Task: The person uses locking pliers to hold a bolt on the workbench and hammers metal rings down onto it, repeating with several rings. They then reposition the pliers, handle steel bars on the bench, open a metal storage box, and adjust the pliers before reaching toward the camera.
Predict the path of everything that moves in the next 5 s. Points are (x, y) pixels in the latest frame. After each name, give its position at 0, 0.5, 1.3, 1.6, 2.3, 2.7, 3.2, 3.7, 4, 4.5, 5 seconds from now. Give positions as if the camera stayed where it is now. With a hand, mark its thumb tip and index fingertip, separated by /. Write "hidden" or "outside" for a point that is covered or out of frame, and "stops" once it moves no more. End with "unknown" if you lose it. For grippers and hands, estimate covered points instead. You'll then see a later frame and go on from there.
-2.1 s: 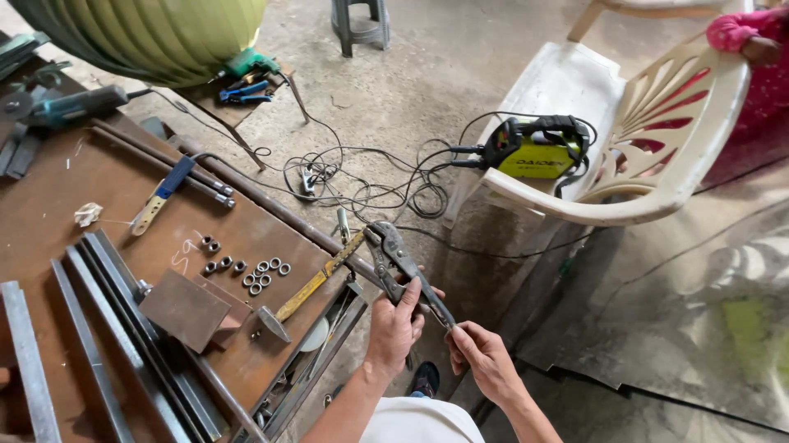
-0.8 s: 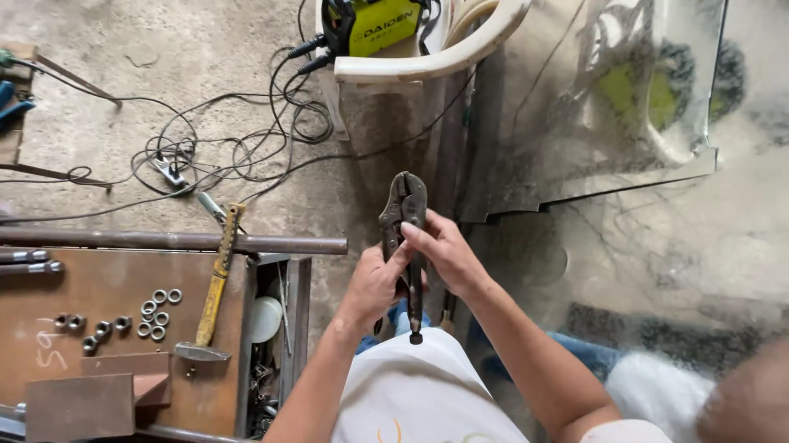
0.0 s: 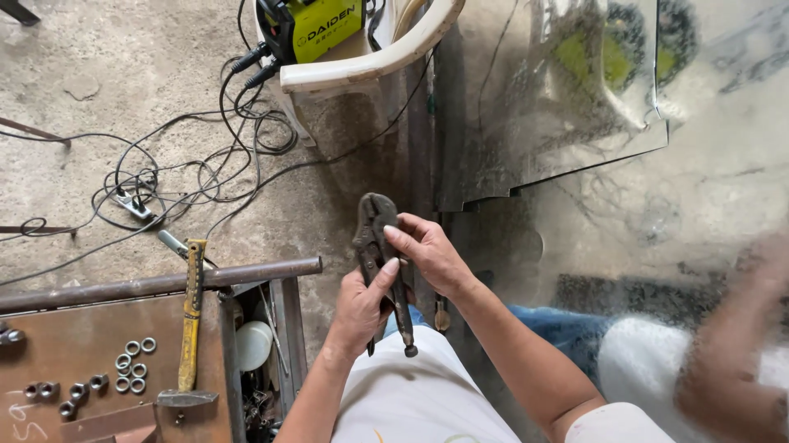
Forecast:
dark steel locking pliers: (382, 255) (264, 253) (262, 262) (261, 264) (261, 265) (260, 266) (254, 272) (253, 275) (250, 277) (256, 282) (228, 305)
left hand: (391, 264)/(403, 273) (274, 254)/(293, 235) (270, 264)/(287, 246) (271, 264)/(287, 246) (274, 266)/(286, 248) (271, 268)/(287, 250) (261, 270)/(288, 260) (257, 276)/(284, 261) (253, 279)/(279, 261) (257, 284)/(279, 267) (216, 320)/(246, 311)
right hand: (388, 232)/(378, 229) (362, 293)/(366, 288) (355, 294)/(361, 301) (357, 290)/(361, 307) (354, 302)/(360, 298) (358, 292)/(359, 306) (351, 314)/(353, 318) (353, 309)/(355, 319) (349, 309)/(355, 310) (354, 286)/(368, 305) (332, 305)/(343, 315)

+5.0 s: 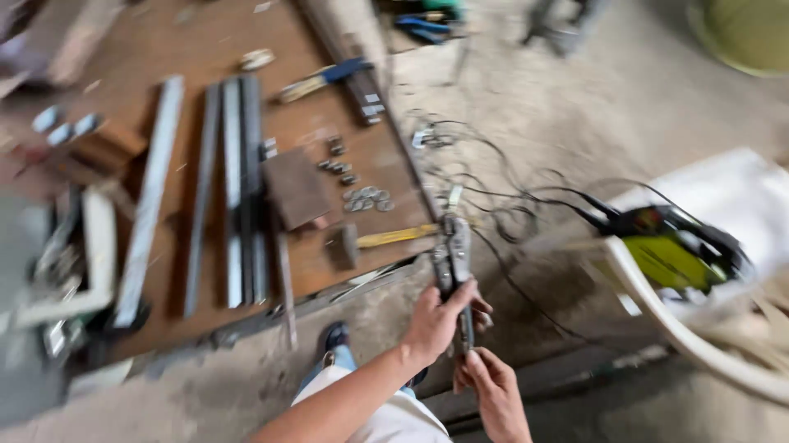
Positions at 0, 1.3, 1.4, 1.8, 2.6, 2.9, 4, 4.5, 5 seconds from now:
brown metal plates: (296, 188) (296, 188) (296, 188) (296, 188) (296, 188) (296, 188) (262, 218) (56, 127) (37, 115)
right hand: (471, 356)/(460, 367) (379, 313)/(389, 320) (374, 316)/(383, 321) (372, 316)/(385, 318) (350, 319)/(361, 319) (355, 294)/(364, 291) (286, 201)/(297, 205) (75, 109)/(90, 120) (89, 101)/(94, 109)

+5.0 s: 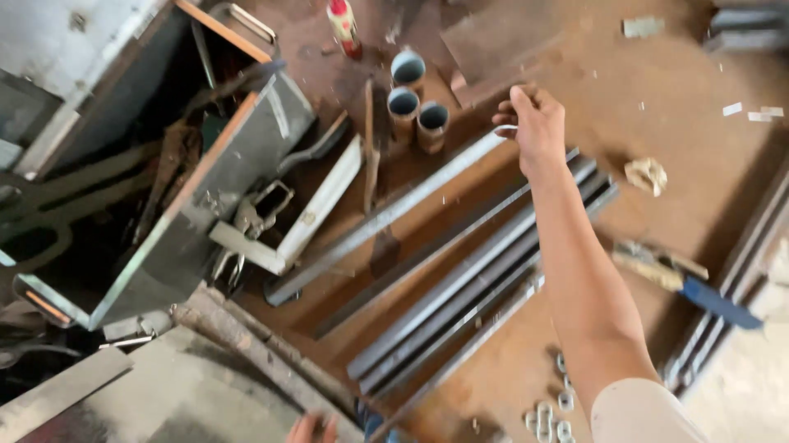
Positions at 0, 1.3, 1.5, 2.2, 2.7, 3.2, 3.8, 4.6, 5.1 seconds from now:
yellow-handled hammer: hidden outside outside (624, 337) (649, 342) stops
steel rod with threaded end: (462, 354) (462, 354) (462, 354) (462, 354) (462, 354) (462, 354) (481, 308) (658, 312) (682, 150)
left hand: (341, 431)/(331, 425) (447, 313)/(452, 303) (441, 316)/(435, 311) (371, 366)/(362, 360) (378, 326)/(370, 322) (362, 277)/(355, 272) (419, 371)/(414, 363) (501, 426)/(511, 399) (443, 408)/(435, 388)
right hand: (518, 90)/(509, 94) outside outside (616, 321)/(638, 322) outside outside (420, 433)/outside (629, 441)/outside (716, 234)/(721, 246)

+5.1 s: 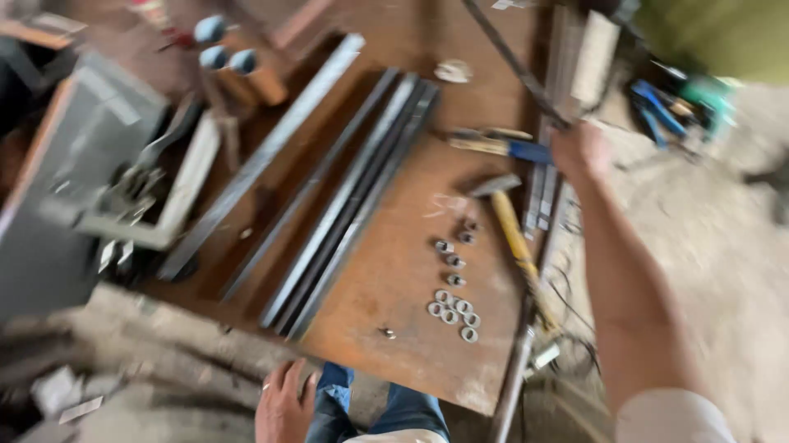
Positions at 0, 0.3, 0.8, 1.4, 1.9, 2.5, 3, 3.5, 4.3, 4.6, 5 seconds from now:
steel rod with threaded end: (512, 55) (583, 83) (521, 159) hidden hidden hidden hidden hidden hidden hidden hidden
pale L-shaped try square: (179, 197) (179, 197) (179, 197) (203, 215) (156, 297) stops
bunch of metal rings: (454, 313) (454, 313) (454, 313) (454, 313) (454, 313) (454, 313) (454, 313) (454, 313) (454, 313) (474, 330) (455, 312)
left hand: (313, 375)/(301, 357) (296, 352)/(284, 341) (204, 242)/(206, 241) (130, 221)/(118, 220) (60, 301)/(44, 300) (249, 410)/(246, 408) (236, 379)/(242, 369) (315, 408)/(323, 389) (458, 377)/(442, 327) (471, 334)/(458, 304) (436, 297)/(416, 269)
right hand: (558, 129)/(572, 140) (641, 163)/(649, 164) (472, 380)/(481, 376) outside/(368, 440) (231, 423)/(252, 391) (340, 388)/(332, 377) (368, 369)/(400, 341) (359, 404)/(383, 395) outside/(449, 435) outside/(459, 428) outside/(462, 417)

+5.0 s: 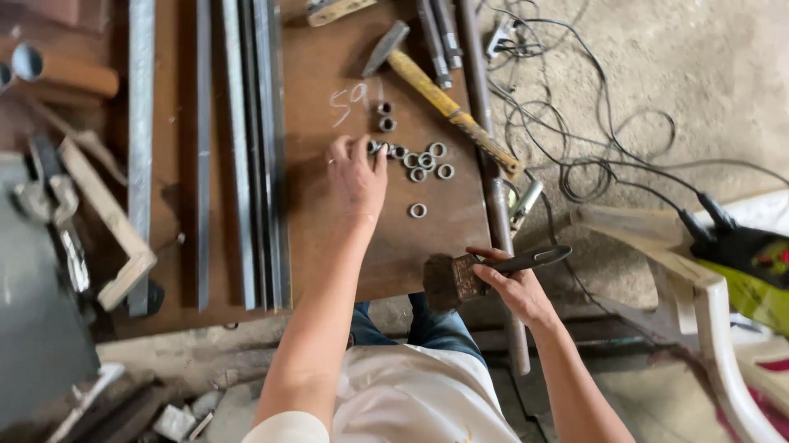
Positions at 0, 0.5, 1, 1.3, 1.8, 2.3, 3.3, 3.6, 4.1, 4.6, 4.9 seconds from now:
dark paintbrush: (481, 273) (235, 263) (220, 257) (220, 257) (220, 257) (220, 257) (220, 257) (220, 257) (220, 257) hidden hidden
bunch of metal rings: (427, 165) (427, 165) (427, 165) (434, 169) (421, 180) (419, 184) (410, 216) (407, 220) (423, 213) (431, 220) (429, 220)
left hand: (395, 151)/(366, 135) (268, 238)/(264, 258) (318, 221)/(311, 223) (423, 182)/(420, 166) (415, 191)/(405, 183) (420, 190)/(412, 184) (401, 204)/(409, 210) (398, 210)/(413, 218) (420, 216)/(422, 217) (430, 219)/(431, 220) (426, 217)/(423, 223)
right hand: (478, 269)/(471, 252) (413, 209)/(420, 199) (454, 172)/(467, 164) (451, 164)/(444, 143) (422, 170)/(430, 158) (429, 173)/(428, 159) (454, 210)/(467, 202) (421, 216)/(413, 206) (430, 218)/(424, 202) (441, 228)/(436, 213) (437, 218)/(436, 213)

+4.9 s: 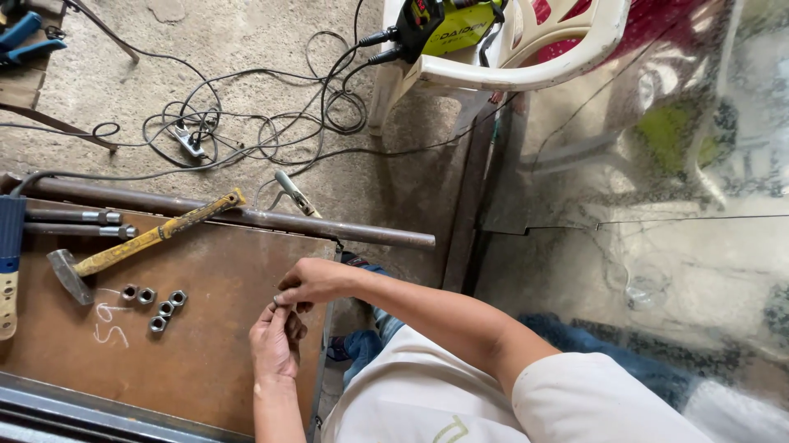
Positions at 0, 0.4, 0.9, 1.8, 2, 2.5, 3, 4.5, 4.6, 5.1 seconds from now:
bunch of metal rings: (284, 302) (280, 309) (299, 282) (313, 280) (315, 282) (317, 282) (318, 281) (326, 301) (323, 307) (282, 338)
left hand: (283, 302)/(289, 305) (287, 311)/(291, 308) (292, 288)/(300, 304) (311, 284)/(317, 292) (314, 284)/(318, 294) (315, 282)/(325, 296) (315, 288)/(319, 302) (312, 313)/(325, 308) (308, 322)/(321, 314) (267, 360)/(275, 348)
right hand: (281, 296)/(283, 291) (277, 309)/(275, 299) (302, 297)/(289, 284) (325, 295)/(308, 270) (324, 295)/(307, 273) (321, 299)/(302, 279) (327, 298)/(308, 278) (321, 326)/(298, 311) (321, 337)/(296, 320) (278, 380)/(253, 370)

